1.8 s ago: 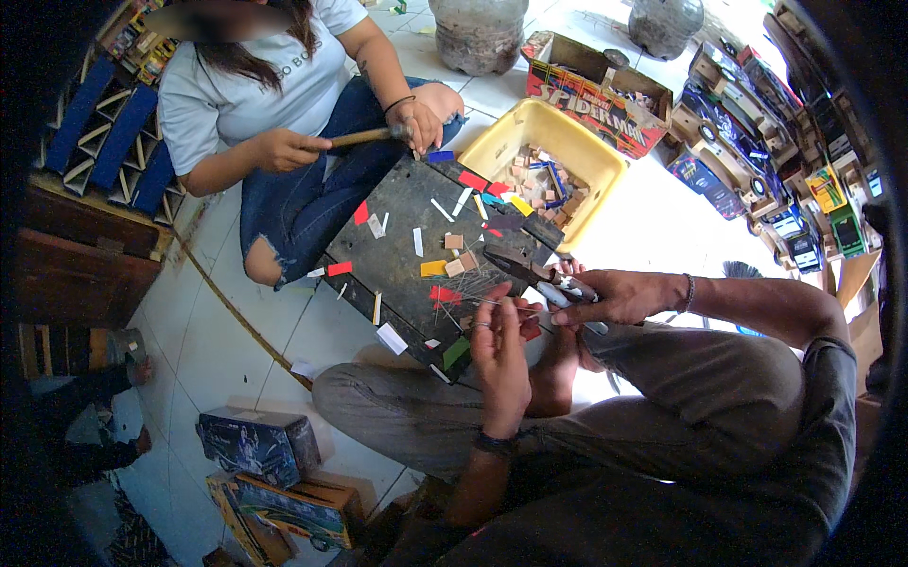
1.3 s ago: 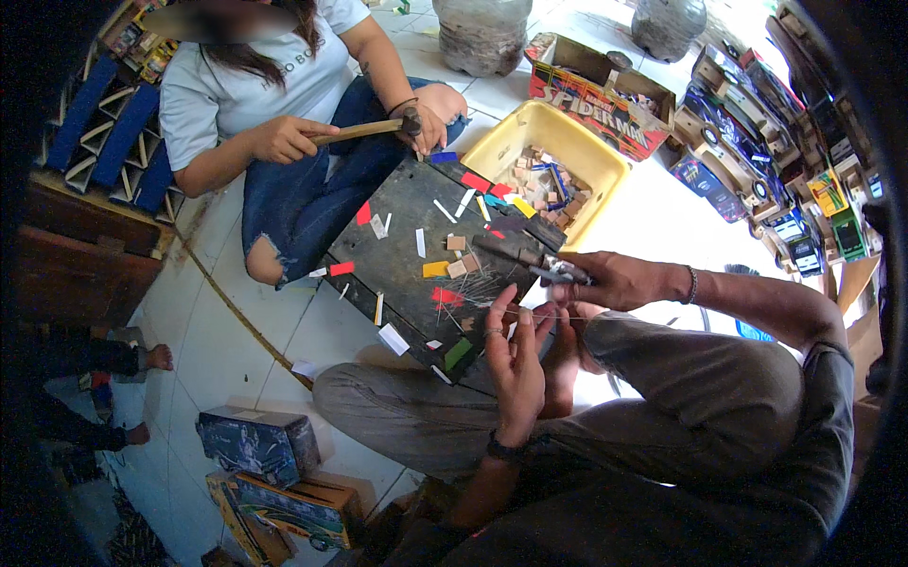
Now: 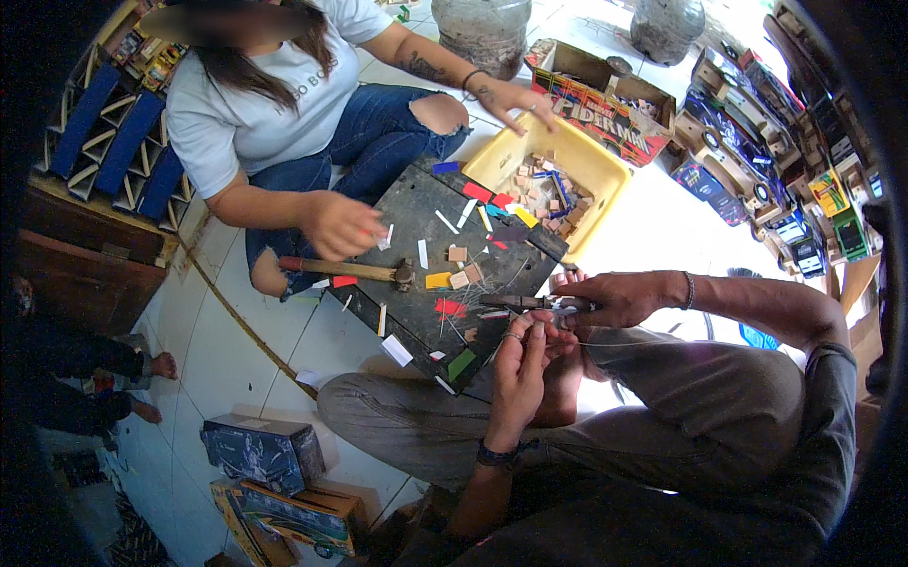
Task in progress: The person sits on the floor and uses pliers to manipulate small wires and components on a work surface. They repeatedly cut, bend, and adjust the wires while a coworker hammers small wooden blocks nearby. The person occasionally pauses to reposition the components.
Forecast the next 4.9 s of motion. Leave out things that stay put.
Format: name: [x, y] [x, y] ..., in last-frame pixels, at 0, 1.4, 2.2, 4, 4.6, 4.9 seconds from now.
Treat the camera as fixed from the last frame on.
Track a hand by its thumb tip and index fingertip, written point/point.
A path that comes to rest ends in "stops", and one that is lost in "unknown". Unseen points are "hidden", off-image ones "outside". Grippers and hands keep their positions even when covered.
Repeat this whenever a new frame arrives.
metal cutting pliers with white handles: [539, 303] [529, 308] [532, 306] [529, 302] [524, 286] [532, 280]
left hand: [539, 325]/[553, 315] [535, 327]/[544, 318] [531, 326]/[542, 315] [527, 325]/[534, 317] [531, 327]/[537, 313] [533, 327]/[533, 303]
right hand: [573, 324]/[555, 308] [562, 325]/[573, 303] [563, 322]/[569, 315] [552, 329]/[559, 314] [552, 291]/[548, 264] [542, 303]/[539, 286]

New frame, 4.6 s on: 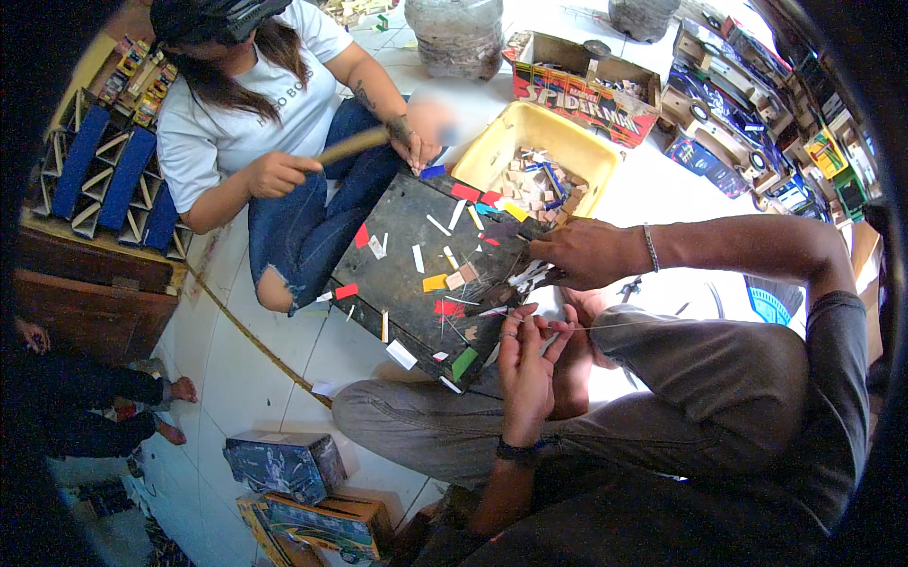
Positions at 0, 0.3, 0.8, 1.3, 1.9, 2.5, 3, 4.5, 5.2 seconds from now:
metal cutting pliers with white handles: [522, 281] [527, 274] [529, 294] [515, 268] [534, 288] [530, 293] [525, 295] [522, 300] [533, 296]
long thin metal wire: [576, 329] [575, 326] [522, 318] [528, 315] [559, 337] [572, 341] [573, 343] stops
left hand: [531, 321]/[536, 306] [533, 321]/[531, 297] [482, 314]/[474, 292] [483, 315]/[473, 290] [490, 329]/[489, 317] [508, 327]/[506, 317] [510, 326]/[510, 316] [513, 330]/[508, 325] [519, 326]/[512, 314]
right hand: [550, 283]/[544, 256] [539, 296]/[535, 279] [566, 329]/[565, 325] [539, 297]/[537, 291] [559, 302]/[555, 291] [552, 314]/[565, 306] [549, 314]/[555, 307] [547, 313]/[561, 293] [551, 327]/[580, 323]

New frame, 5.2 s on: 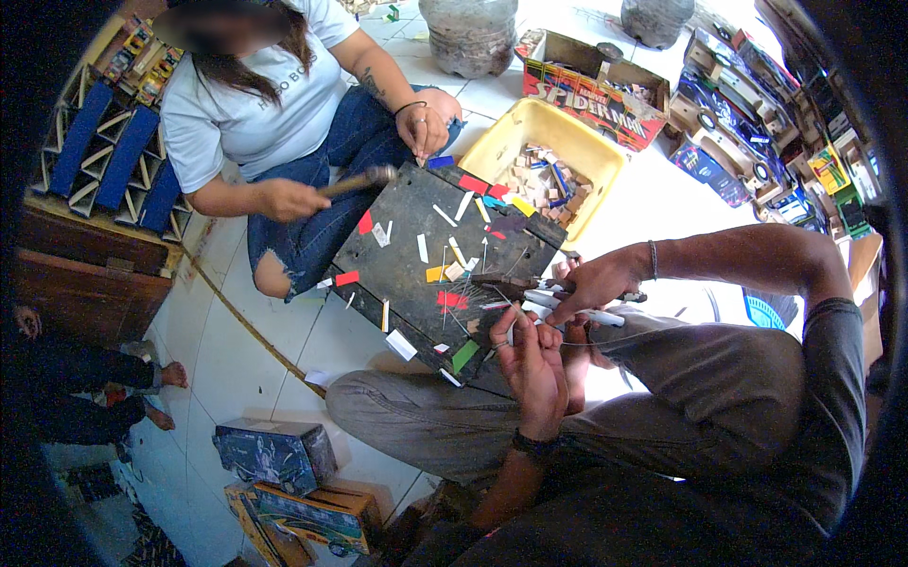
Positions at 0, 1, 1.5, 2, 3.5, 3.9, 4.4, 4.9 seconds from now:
metal cutting pliers with white handles: [536, 292] [519, 265] [540, 273] [531, 287] [534, 290] [534, 291] [529, 289] [534, 280]
long thin metal wire: [579, 344] [583, 325] [550, 326] [552, 329] [565, 341] [565, 341] [565, 339] [558, 328]
left hand: [522, 321]/[515, 309] [534, 321]/[496, 298] [496, 314]/[477, 290] [503, 312]/[500, 292] [510, 313]/[512, 305] [510, 312]/[510, 304] [506, 312]/[508, 304] [496, 313]/[497, 301]
right hand: [553, 323]/[581, 321] [541, 293]/[544, 288] [552, 297]/[551, 308] [548, 312]/[552, 309] [561, 307]/[557, 292] [559, 311]/[569, 296] [551, 316]/[565, 298] [550, 310]/[565, 309]

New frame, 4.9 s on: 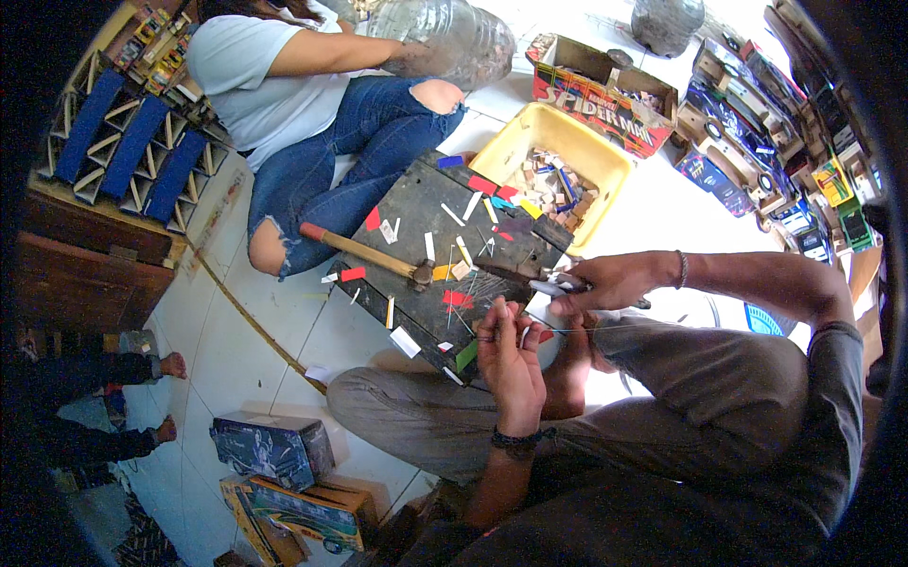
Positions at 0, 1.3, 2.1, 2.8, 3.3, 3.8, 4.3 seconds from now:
metal cutting pliers with white handles: [539, 282] [546, 277] [533, 290] [536, 297] [533, 294] [566, 291] [546, 283]
long thin metal wire: [562, 330] [575, 334] [574, 332] [575, 334] [573, 330] [525, 316] [567, 320]
left hand: [501, 313]/[502, 302] [513, 317]/[513, 294] [515, 315]/[516, 303] [514, 318]/[518, 305] [509, 319]/[515, 313] [468, 305]/[463, 293] [519, 311]/[519, 292]
right hand: [554, 311]/[569, 312] [569, 296]/[567, 281] [559, 306]/[553, 291] [554, 319]/[568, 319] [549, 319]/[564, 308] [574, 336]/[584, 335] [571, 313]/[579, 313]

